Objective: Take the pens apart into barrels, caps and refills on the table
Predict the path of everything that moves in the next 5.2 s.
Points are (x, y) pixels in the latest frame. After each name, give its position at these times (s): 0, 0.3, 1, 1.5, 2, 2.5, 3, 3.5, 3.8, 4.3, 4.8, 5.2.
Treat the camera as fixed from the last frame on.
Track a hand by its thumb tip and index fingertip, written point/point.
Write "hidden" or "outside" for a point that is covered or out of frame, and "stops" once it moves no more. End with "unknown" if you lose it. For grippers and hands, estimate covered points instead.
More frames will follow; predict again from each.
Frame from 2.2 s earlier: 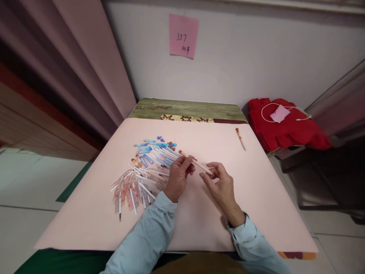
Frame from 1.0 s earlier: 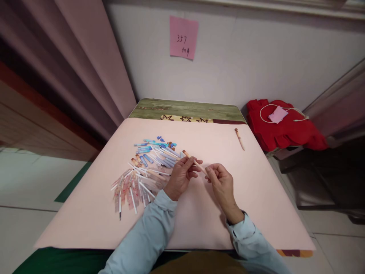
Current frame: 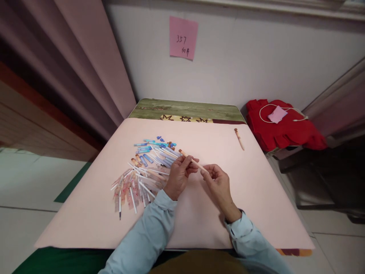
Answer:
peach pen with orange end: (195, 163) (195, 163) (195, 164) (194, 165) (195, 165) (194, 167) (194, 169) (193, 166) (195, 185) (190, 183) (189, 179) (184, 162)
left hand: (193, 156)/(194, 159) (193, 157)/(195, 159) (193, 157)/(195, 161) (194, 158)/(198, 163) (196, 160)/(199, 163) (196, 161)/(201, 166) (196, 163)/(200, 169) (194, 161)/(196, 166) (197, 173)/(207, 171) (192, 175)/(202, 175) (190, 170)/(199, 170) (184, 154)/(190, 153)
right hand: (202, 170)/(203, 171) (206, 168)/(201, 176) (199, 172)/(202, 173) (202, 170)/(198, 178) (199, 173)/(200, 175) (201, 173)/(199, 181) (197, 176)/(197, 178) (202, 171)/(198, 177) (192, 159)/(193, 161) (174, 150)/(170, 150) (176, 149)/(175, 148) (201, 137)/(200, 135)

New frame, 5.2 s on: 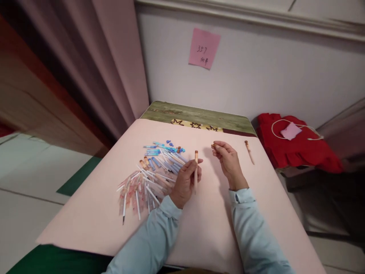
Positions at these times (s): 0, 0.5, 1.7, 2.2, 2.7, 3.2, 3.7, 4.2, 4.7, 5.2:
peach pen with orange end: (196, 171) (199, 172) (199, 174) (201, 174) (199, 169) (201, 167) (251, 153) stops
small brown pen topper: (213, 145) (207, 148) (206, 151) (207, 152) (192, 148) (195, 149) (247, 141) stops
left hand: (197, 162)/(202, 162) (204, 164)/(209, 165) (203, 165)/(210, 168) (205, 166)/(210, 170) (202, 163)/(203, 162) (206, 166)/(205, 165) (208, 169)/(209, 169) (210, 170)/(209, 169) (209, 170)/(209, 170) (217, 186)/(217, 189)
right hand: (216, 146)/(214, 144) (212, 147)/(208, 144) (212, 150)/(208, 146) (211, 152)/(208, 150) (212, 162)/(212, 164) (206, 182)/(208, 185) (261, 161)/(261, 163) (258, 158)/(258, 160) (263, 154)/(261, 158) (218, 159)/(213, 162)

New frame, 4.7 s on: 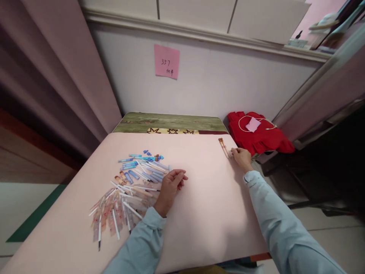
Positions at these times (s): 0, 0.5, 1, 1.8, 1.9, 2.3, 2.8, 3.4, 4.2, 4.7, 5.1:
left hand: (184, 173)/(185, 173) (191, 187)/(193, 189) (179, 221)/(182, 224) (176, 219)/(180, 216) (177, 218)/(180, 216) (176, 218)/(179, 219) (178, 215)/(180, 215) (178, 216)/(180, 216) (177, 217)/(180, 217) (176, 219)/(179, 221) (176, 222)/(179, 224)
right hand: (233, 148)/(233, 152) (192, 161)/(189, 165) (184, 166)/(180, 169) (183, 163)/(179, 167) (183, 164)/(179, 168) (182, 165)/(179, 168) (182, 164)/(179, 168) (182, 165)/(179, 168) (181, 166)/(178, 169) (181, 168)/(179, 171) (181, 170)/(179, 172)

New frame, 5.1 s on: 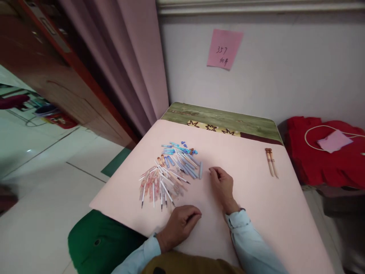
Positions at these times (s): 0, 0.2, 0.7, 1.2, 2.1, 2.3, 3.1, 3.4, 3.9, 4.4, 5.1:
translucent peach pen barrel: hidden hidden hidden hidden (215, 168) (214, 168) (217, 169) (217, 169) (206, 178) (211, 174) (218, 173)
white pen refill: hidden hidden hidden hidden (181, 176) (182, 178) (194, 162) (194, 163) (199, 168) (204, 166) hidden
left hand: (199, 216)/(201, 219) (198, 218)/(198, 221) (175, 165)/(177, 165) (193, 159)/(192, 162) (182, 176)/(183, 170) (181, 179)/(180, 175) (192, 159)/(189, 159) (192, 161)/(190, 160) (199, 159)/(195, 165) (203, 163)/(202, 164) (217, 210)/(218, 211)
right hand: (212, 170)/(210, 170) (212, 171)/(210, 171) (212, 170)/(209, 171) (214, 169)/(210, 170) (217, 170)/(214, 167) (218, 170)/(214, 169) (217, 170)/(214, 168) (217, 170)/(214, 169) (206, 183)/(205, 181) (210, 178)/(206, 176) (215, 173)/(218, 174)

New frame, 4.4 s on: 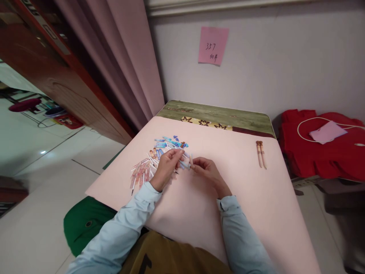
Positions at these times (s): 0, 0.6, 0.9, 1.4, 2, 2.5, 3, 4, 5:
translucent peach pen barrel: (191, 162) (203, 163) (202, 166) (200, 166) (201, 165) (201, 163) (205, 163) stops
left hand: (184, 152)/(186, 154) (199, 197)/(202, 199) (198, 197)/(201, 199) (198, 199)/(202, 200) (198, 204)/(201, 203) (197, 205)/(200, 205) (196, 205)/(199, 206) (175, 181)/(177, 183) (142, 153)/(141, 151)
right hand: (192, 167)/(190, 166) (203, 165)/(206, 166) unknown

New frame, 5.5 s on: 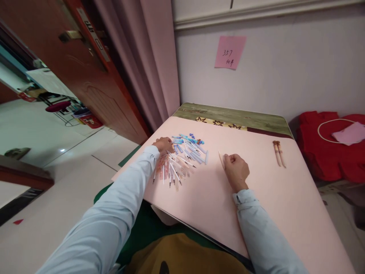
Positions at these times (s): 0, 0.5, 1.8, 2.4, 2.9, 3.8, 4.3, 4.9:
short peach pen section with orange end: hidden hidden (207, 155) (213, 174) (208, 171) (204, 175) (201, 175) (200, 175)
right hand: (228, 156)/(228, 163) (228, 155)/(229, 162) (215, 157)/(212, 156) (227, 153)/(221, 154) (212, 155)/(210, 153) (197, 158)/(199, 156) (194, 157)/(192, 156) (189, 161)/(189, 162)

